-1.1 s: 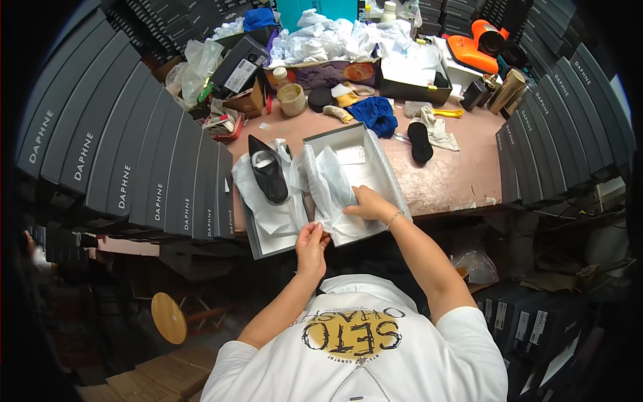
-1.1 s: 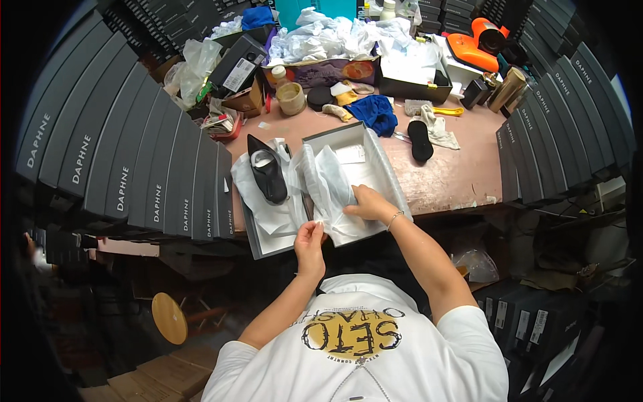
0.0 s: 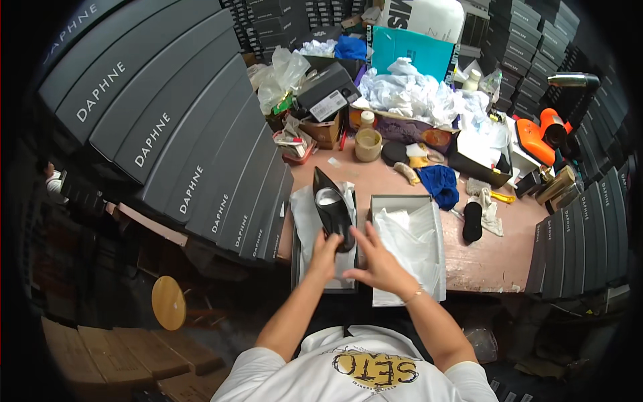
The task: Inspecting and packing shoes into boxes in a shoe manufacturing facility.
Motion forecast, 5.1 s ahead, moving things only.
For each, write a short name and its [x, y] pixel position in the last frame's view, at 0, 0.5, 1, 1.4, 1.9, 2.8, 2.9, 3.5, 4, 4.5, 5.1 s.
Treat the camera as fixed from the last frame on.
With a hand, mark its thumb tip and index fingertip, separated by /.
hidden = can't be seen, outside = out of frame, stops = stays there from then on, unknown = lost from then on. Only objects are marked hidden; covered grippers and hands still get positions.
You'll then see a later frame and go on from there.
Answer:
black high-heeled shoe: [333, 209] [419, 237] [414, 278] [394, 269] [405, 275] [437, 260] [436, 258] [400, 262] [412, 239] [405, 241] [419, 249]
white shoe dust bag: [309, 223] [326, 232] [379, 209] [368, 212] [384, 226] [426, 246] [427, 248] [392, 260] [410, 238] [407, 240] [420, 248]
left hand: [341, 237]/[339, 224] [334, 182]/[332, 180] [352, 239]/[353, 235] [330, 233]/[335, 222] [358, 273]/[380, 253] [435, 334]/[461, 324] [425, 338]/[448, 317] [342, 257]/[352, 216] [411, 251]/[394, 230] [403, 239]/[398, 224] [401, 255]/[387, 228]
right hand: [348, 273]/[359, 230] [444, 277]/[424, 260] [475, 298]/[429, 290] [446, 279]/[418, 279] [454, 284]/[423, 282] [423, 290]/[416, 264] [409, 287]/[411, 260] [444, 311]/[430, 273] [407, 279]/[409, 273] [399, 273]/[399, 271] [435, 272]/[431, 269]

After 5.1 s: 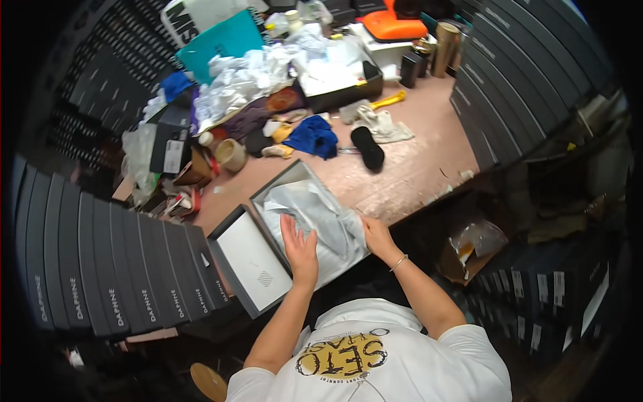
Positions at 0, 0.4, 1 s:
white shoe dust bag: [316, 216] [294, 241] hidden
dark grey shoebox lid: [251, 261] [250, 265] [219, 242]
striped tissue paper liner: [344, 209] [289, 205] [311, 231]
left hand: [307, 233]/[281, 218] [295, 264]/[285, 261] [253, 295]/[259, 278]
right hand: [360, 220]/[357, 219] [342, 225]/[331, 214] [306, 218]/[305, 186]

